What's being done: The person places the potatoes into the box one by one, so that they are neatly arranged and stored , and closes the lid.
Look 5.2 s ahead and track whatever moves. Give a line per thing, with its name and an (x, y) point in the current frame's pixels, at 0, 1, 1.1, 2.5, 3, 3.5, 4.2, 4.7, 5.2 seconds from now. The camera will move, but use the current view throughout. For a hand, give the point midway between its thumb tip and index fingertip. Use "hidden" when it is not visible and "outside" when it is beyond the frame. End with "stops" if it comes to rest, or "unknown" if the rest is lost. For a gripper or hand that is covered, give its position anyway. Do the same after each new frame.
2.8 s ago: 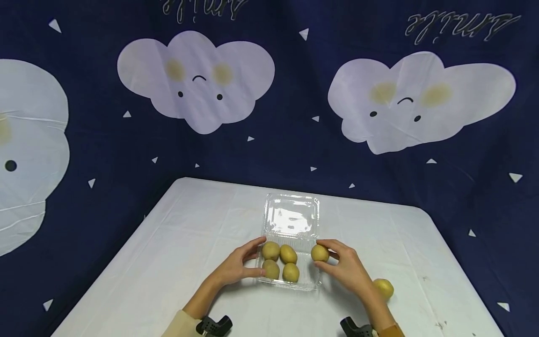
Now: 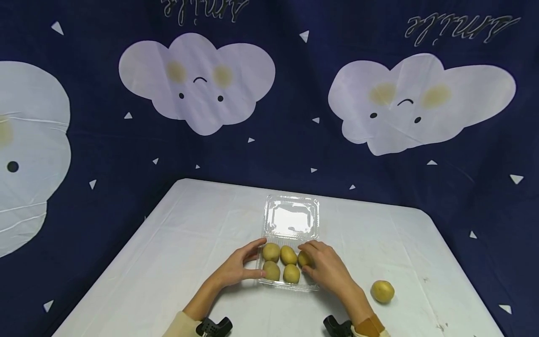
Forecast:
right hand: (301, 260) (316, 250) (319, 250) (363, 260) (375, 265) (380, 273) (380, 284) (377, 287) (374, 285)

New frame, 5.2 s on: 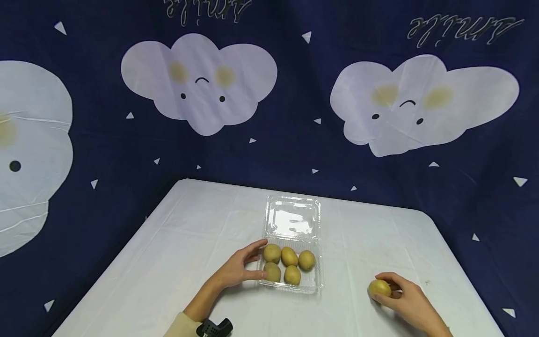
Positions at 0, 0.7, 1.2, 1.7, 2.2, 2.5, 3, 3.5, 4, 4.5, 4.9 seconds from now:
small yellow potato: (379, 290) (370, 284) (365, 279) (361, 276) (359, 270) (353, 265) (339, 262) (328, 260) (319, 261) (312, 265) (311, 270)
right hand: (376, 287) (369, 280) (364, 276) (361, 273) (358, 267) (353, 263) (339, 259) (327, 257) (317, 258) (309, 265) (307, 271)

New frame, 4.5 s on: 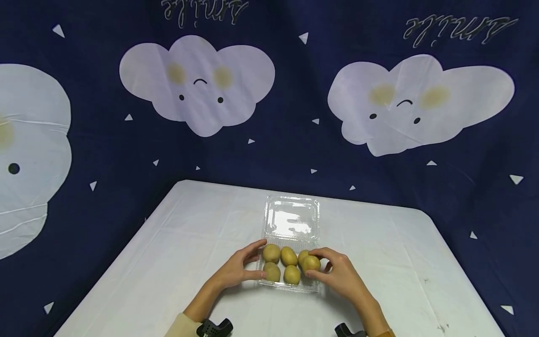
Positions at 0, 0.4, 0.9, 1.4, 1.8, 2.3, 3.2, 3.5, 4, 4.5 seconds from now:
small yellow potato: (311, 265) (310, 269) (309, 272) stops
right hand: (307, 265) (306, 270) (305, 273) (304, 273) (304, 269) (305, 265) (313, 251) (323, 244) stops

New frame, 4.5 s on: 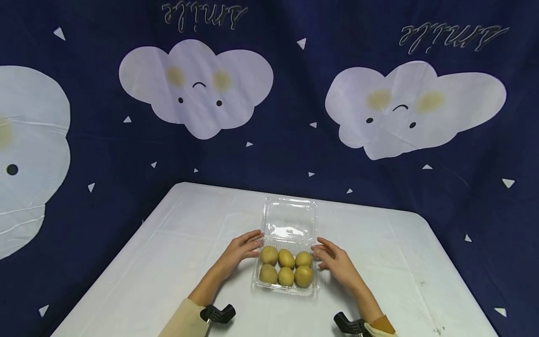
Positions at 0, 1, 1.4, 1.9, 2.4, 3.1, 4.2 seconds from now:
left hand: (260, 237) (257, 236) (259, 238) (258, 244) (258, 253) (259, 259) (260, 261)
right hand: (317, 245) (323, 244) (320, 247) (321, 255) (321, 264) (318, 270) (317, 272)

